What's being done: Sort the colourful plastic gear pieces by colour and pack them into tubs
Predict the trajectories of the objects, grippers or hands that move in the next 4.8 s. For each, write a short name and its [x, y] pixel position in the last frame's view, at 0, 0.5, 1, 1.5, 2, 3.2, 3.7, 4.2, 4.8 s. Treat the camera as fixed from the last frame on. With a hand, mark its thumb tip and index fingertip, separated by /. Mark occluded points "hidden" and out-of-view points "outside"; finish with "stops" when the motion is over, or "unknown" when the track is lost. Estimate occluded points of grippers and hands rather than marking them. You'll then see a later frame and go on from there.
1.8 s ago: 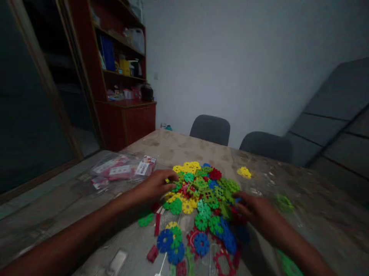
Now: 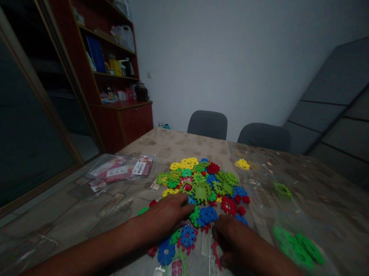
stack of red square gear pieces: hidden hidden hidden [223, 241] [220, 256] [217, 247] stops
left hand: [187, 221]/[188, 219] [193, 235]/[203, 229] [190, 216]/[191, 218] [185, 257]/[199, 229] [184, 256]/[192, 229] [183, 231]/[187, 228] [188, 222]/[192, 226] unknown
right hand: [231, 259]/[220, 246] [225, 217]/[216, 216] [224, 223]/[219, 216] [227, 230]/[226, 246] [231, 269]/[220, 244] [217, 236]/[207, 223] [209, 224]/[207, 223] [212, 210]/[216, 220] [227, 224]/[227, 235]

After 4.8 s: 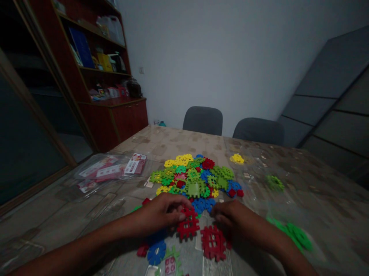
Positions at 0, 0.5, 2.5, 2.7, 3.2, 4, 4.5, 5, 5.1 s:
stack of red square gear pieces: [213, 242] [214, 239] [206, 242] [207, 241] [264, 178] [251, 180] stops
left hand: [187, 217]/[191, 216] [206, 230]/[212, 225] [188, 251]/[195, 252] [191, 217]/[196, 212] [242, 172]/[241, 171] [221, 176]/[224, 176] [144, 237]/[174, 211] [171, 237]/[181, 224] [167, 248]/[184, 224]
right hand: [220, 219]/[220, 229] [231, 205]/[223, 204] [213, 261]/[203, 234] [215, 258]/[205, 232] [263, 189]/[263, 184] [256, 202]/[246, 198] [211, 226]/[201, 226] [216, 219]/[204, 206] [214, 216]/[203, 207]

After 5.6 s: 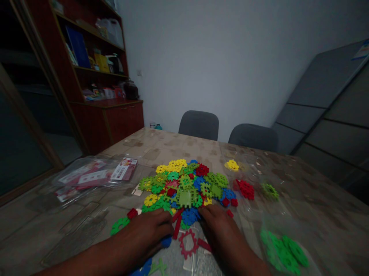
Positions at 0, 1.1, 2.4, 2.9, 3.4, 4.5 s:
left hand: [166, 243]/[174, 242] [171, 224]/[175, 228] [172, 214]/[180, 216] [174, 209]/[184, 205] unknown
right hand: [205, 221]/[196, 219] [203, 221]/[197, 223] [216, 236]/[211, 228] [212, 231]/[207, 229] [196, 226]/[191, 205] [203, 228]/[200, 219]

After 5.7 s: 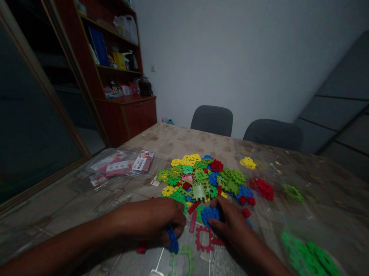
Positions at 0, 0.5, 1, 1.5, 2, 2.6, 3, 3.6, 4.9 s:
stack of blue round gears: [210, 216] [201, 217] [208, 219] [283, 162] [272, 166] stops
solid lime green square pieces: [198, 192] [198, 192] [198, 192] [198, 192] [198, 192] [201, 201] [198, 213] [216, 204] [189, 206]
left hand: [166, 242]/[172, 241] [190, 229]/[187, 214] [198, 237]/[199, 215] [191, 212]/[197, 209] [179, 180]/[183, 177] [181, 210]/[191, 197] [186, 200]/[188, 198] [199, 217]/[200, 220] unknown
right hand: [213, 222]/[213, 213] [201, 223]/[205, 216] [211, 228]/[206, 211] [277, 158]/[279, 157] [274, 163]/[266, 162] [215, 205]/[210, 188] [213, 212]/[205, 191] [224, 203]/[217, 202] [194, 222]/[186, 198]

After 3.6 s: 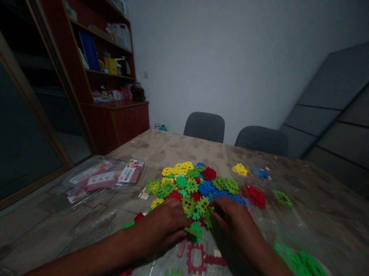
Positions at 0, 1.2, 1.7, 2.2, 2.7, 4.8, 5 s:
solid lime green square pieces: [208, 218] [179, 222] [180, 225] [178, 226] [175, 227] [293, 193] [303, 200]
right hand: [217, 215]/[209, 214] [185, 240]/[177, 213] [204, 214]/[199, 204] [207, 214]/[203, 208] [181, 244]/[180, 234] [278, 190]/[291, 196] [290, 200]/[306, 209]

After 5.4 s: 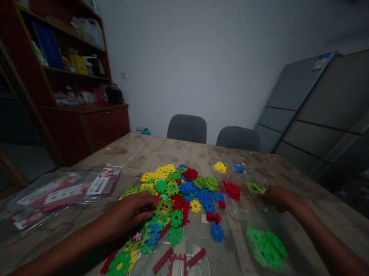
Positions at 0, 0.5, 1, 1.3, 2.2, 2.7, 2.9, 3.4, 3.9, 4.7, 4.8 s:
solid lime green square pieces: [263, 192] [259, 198] [254, 205] stops
lime green four-hole square piece: [164, 208] [164, 208] [164, 208] [164, 208] [177, 203] [180, 204] [181, 203] [163, 221] [162, 225] [168, 230] [170, 230]
lime green square frame piece: hidden hidden [139, 237] [139, 237] [152, 223] [161, 247] [162, 245] hidden hidden hidden hidden
lime green square frame piece: outside outside outside outside outside outside outside outside [154, 262] [164, 231] [166, 232]
left hand: [151, 213]/[151, 216] [152, 214]/[152, 216] [148, 211]/[153, 209] [125, 217]/[139, 205] [146, 229]/[141, 221] [144, 261]/[153, 244] [148, 259]/[156, 241] [143, 219]/[146, 210] outside [158, 244]/[160, 229] [161, 243]/[163, 229]

